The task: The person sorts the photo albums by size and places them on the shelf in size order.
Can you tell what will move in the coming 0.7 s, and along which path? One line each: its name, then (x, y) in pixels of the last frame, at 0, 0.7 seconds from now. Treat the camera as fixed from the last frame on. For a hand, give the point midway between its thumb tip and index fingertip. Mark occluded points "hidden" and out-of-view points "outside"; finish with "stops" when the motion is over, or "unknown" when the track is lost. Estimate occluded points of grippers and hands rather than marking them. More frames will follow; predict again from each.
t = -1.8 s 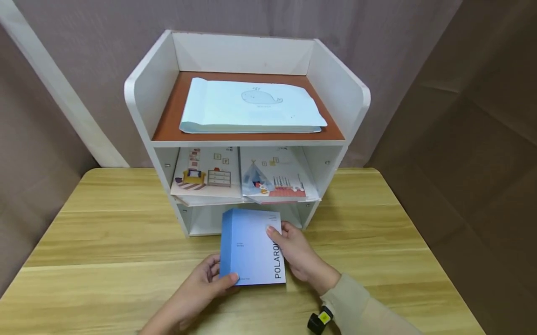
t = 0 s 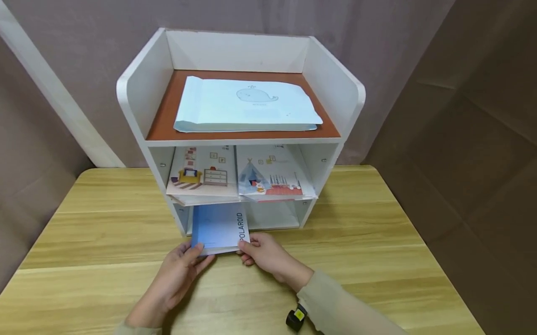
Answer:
blue Polaroid photo album: (221, 223) (213, 215)
right hand: (248, 244) (242, 232)

